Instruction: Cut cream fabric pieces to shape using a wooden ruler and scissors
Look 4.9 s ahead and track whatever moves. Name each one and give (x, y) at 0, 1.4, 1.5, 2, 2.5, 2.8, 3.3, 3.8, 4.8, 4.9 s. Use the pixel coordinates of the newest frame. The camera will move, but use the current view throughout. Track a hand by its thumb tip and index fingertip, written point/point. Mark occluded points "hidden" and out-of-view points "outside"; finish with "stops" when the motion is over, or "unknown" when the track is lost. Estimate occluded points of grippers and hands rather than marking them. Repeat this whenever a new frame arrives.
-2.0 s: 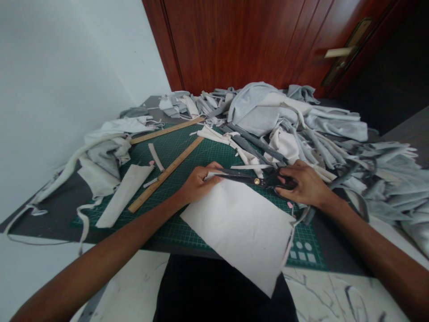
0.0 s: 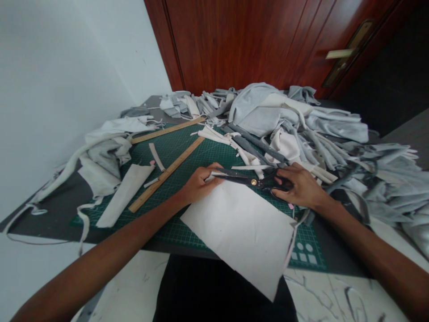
left hand: (227, 179)/(226, 185) (224, 173)/(208, 185) (223, 173)/(209, 185) (223, 174)/(219, 184) (223, 174)/(221, 184) (223, 173)/(216, 185) (223, 174)/(218, 185) (222, 174)/(218, 186) (222, 174)/(213, 186) (222, 174)/(213, 186)

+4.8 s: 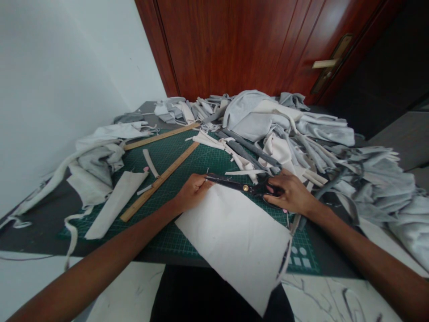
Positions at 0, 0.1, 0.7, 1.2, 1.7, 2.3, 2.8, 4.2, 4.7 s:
black tailor scissors: (245, 188) (246, 188) (246, 188) (247, 188) (246, 189) (245, 190) (246, 190) (260, 163) (356, 120)
small cream fabric panel: (236, 242) (236, 242) (236, 243) (235, 244) (237, 246) (236, 247) (238, 248) (219, 188) (152, 174)
left hand: (216, 180)/(207, 193) (216, 181)/(208, 192) (218, 182)/(209, 193) (217, 182)/(210, 193) (219, 183)/(210, 196) (219, 183)/(206, 196) (219, 184)/(205, 196) (184, 149)/(192, 155) (159, 142)/(147, 125)
right hand: (260, 196)/(274, 196) (260, 196)/(274, 196) (261, 195)/(274, 195) (262, 196)/(273, 194) (263, 195)/(273, 194) (261, 197)/(274, 196) (262, 196)/(275, 196) (269, 179)/(275, 181) (306, 153)/(304, 167)

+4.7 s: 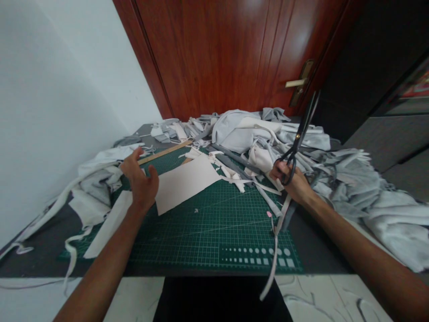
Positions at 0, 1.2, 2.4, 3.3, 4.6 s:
black tailor scissors: (298, 138) (287, 167) hidden (283, 174) (283, 174)
large cream fabric piece: (261, 158) (265, 131) (159, 112) (147, 67) (189, 218)
left hand: (154, 163)/(143, 149) (257, 88)/(254, 97) (191, 35)/(177, 56) (77, 11)/(84, 24) (182, 193)/(186, 181)
right hand: (278, 162)/(281, 174) (283, 169)/(292, 174) (242, 166)/(249, 135) outside/(234, 25) (203, 210)/(201, 192)

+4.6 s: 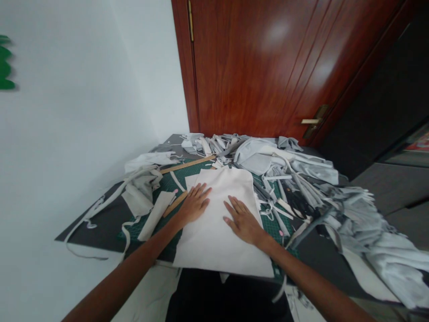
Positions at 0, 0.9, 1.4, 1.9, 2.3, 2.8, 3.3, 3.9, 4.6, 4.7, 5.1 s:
large cream fabric piece: (223, 222) (224, 208) stops
wooden ruler: (182, 198) (184, 184) (181, 179) (177, 160) (200, 136) (248, 216) (234, 218) (230, 229) (229, 236) (230, 237) (227, 239)
bunch of cream fabric offcuts: (265, 210) (265, 210) (274, 196) (260, 195) (267, 193) (275, 198) stops
left hand: (207, 200)/(210, 190) (173, 189)/(173, 189) (174, 182)/(171, 180) (173, 165)/(166, 169) (177, 156)/(172, 163) (208, 212)/(202, 215) (203, 218)/(207, 215) (196, 227)/(202, 224) (195, 230)/(202, 225) (195, 231)/(202, 225) (207, 238)/(215, 231)
right hand: (225, 218)/(224, 202) (225, 206)/(226, 194) (251, 192)/(248, 186) (254, 195)/(253, 190) (277, 188)/(275, 185) (271, 210)/(265, 202) (258, 229)/(252, 221) (264, 244)/(256, 236) (284, 237)/(280, 233) (283, 233)/(281, 229) (280, 231)/(280, 234)

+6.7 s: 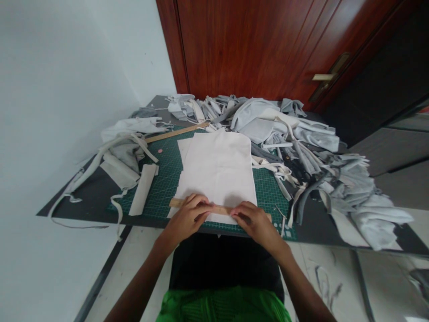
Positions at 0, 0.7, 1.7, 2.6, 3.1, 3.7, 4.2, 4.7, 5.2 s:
pink tailor's chalk: (233, 214) (218, 213) (218, 213) (226, 215) (241, 218) (259, 220) (263, 221) (233, 213) (228, 205)
right hand: (233, 216)/(230, 218) (222, 218)/(219, 217) (219, 217)/(217, 216) (228, 218)/(226, 218) (244, 220)/(242, 221) (263, 222)/(259, 222) (267, 223)/(263, 222) (232, 215)/(231, 216) (226, 208)/(225, 208)

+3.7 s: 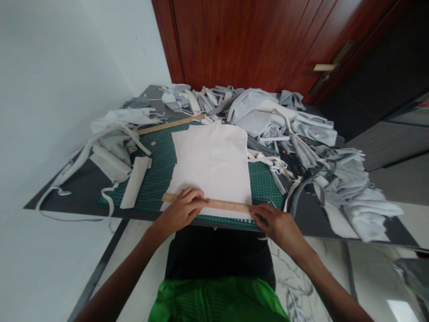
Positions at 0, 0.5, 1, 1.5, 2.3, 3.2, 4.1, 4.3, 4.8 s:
pink tailor's chalk: (252, 213) (256, 214) (226, 207) (222, 198) (195, 207) (224, 210) (205, 200) (196, 201) (175, 205)
left hand: (201, 206)/(211, 205) (201, 206)/(211, 205) (202, 207)/(210, 204) (202, 206)/(207, 205) (184, 204)/(195, 205) (183, 203)/(196, 203) (163, 209)/(177, 204) stops
right hand: (256, 215)/(252, 215) (260, 216)/(256, 215) (225, 209)/(224, 209) (219, 201)/(218, 201) (198, 209)/(194, 211) (227, 213)/(224, 213) (202, 201)/(202, 201) (195, 205)/(193, 205) (174, 205)/(174, 205)

